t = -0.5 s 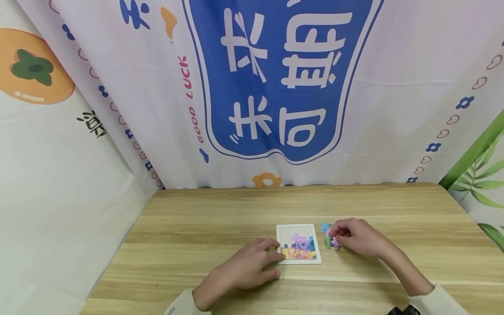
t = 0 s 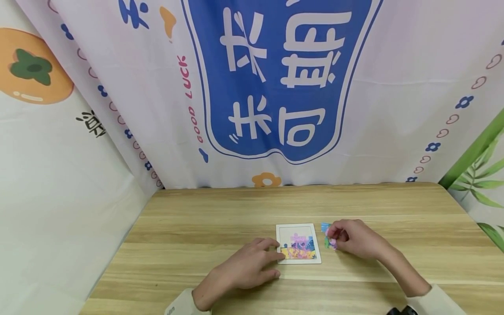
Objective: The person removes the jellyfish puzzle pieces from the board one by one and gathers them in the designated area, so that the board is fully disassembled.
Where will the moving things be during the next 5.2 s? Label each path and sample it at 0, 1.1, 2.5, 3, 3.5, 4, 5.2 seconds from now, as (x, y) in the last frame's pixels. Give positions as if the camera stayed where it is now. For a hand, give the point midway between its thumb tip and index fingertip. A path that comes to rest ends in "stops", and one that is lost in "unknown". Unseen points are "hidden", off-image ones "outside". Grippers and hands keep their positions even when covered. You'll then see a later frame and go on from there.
pink and purple puzzle piece: (298, 242) (298, 242) (297, 242) (298, 240) (298, 241) (298, 240) (329, 241)
right hand: (323, 243) (321, 241) (290, 241) (291, 240) (292, 241) (291, 237) (320, 235)

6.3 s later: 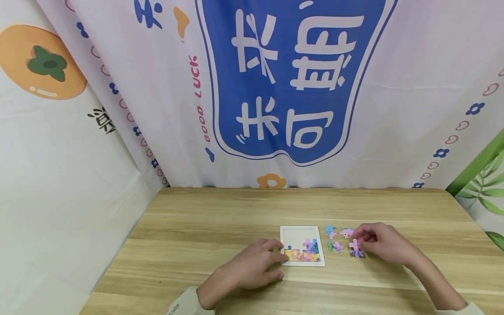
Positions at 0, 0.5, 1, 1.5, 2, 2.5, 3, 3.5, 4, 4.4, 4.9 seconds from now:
right hand: (347, 243) (344, 242) (344, 244) (344, 244) (328, 244) (309, 242) (305, 245) (304, 246) (303, 245) (304, 242) (309, 239)

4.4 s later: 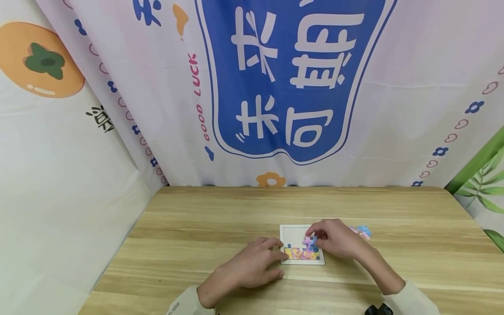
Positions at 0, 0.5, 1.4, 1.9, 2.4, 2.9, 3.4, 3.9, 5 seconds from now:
pink and blue puzzle piece: (311, 242) (316, 242) (336, 242) (356, 245) (371, 248) (369, 248) (368, 247) (368, 248) hidden
right hand: (303, 240) (309, 237) (327, 237) (349, 240) (362, 242) (360, 242) (359, 241) (359, 244) (324, 242)

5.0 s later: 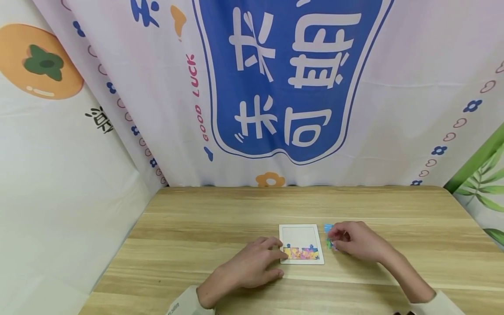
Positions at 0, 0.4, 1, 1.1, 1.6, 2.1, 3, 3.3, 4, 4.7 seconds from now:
yellow corner puzzle piece: (289, 253) (289, 253) (289, 253) (288, 253) (289, 253) (289, 252) (304, 259) (319, 263) (337, 264) (337, 261)
right hand: (323, 242) (303, 241) (283, 251) (283, 252) (284, 252) (284, 252) (297, 250) (311, 252) (327, 256) (328, 254)

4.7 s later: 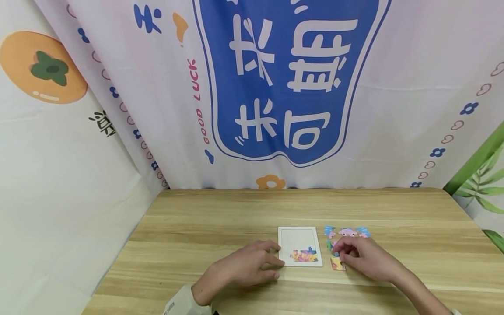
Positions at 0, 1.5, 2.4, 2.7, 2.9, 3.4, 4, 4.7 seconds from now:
right hand: (328, 255) (296, 255) stops

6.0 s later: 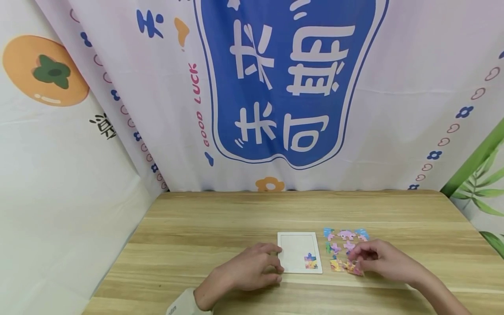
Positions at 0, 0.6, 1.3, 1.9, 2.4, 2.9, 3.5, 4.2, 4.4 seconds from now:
right hand: (345, 262) (347, 261) (347, 263) (340, 261) (314, 257) (302, 259) (302, 261) stops

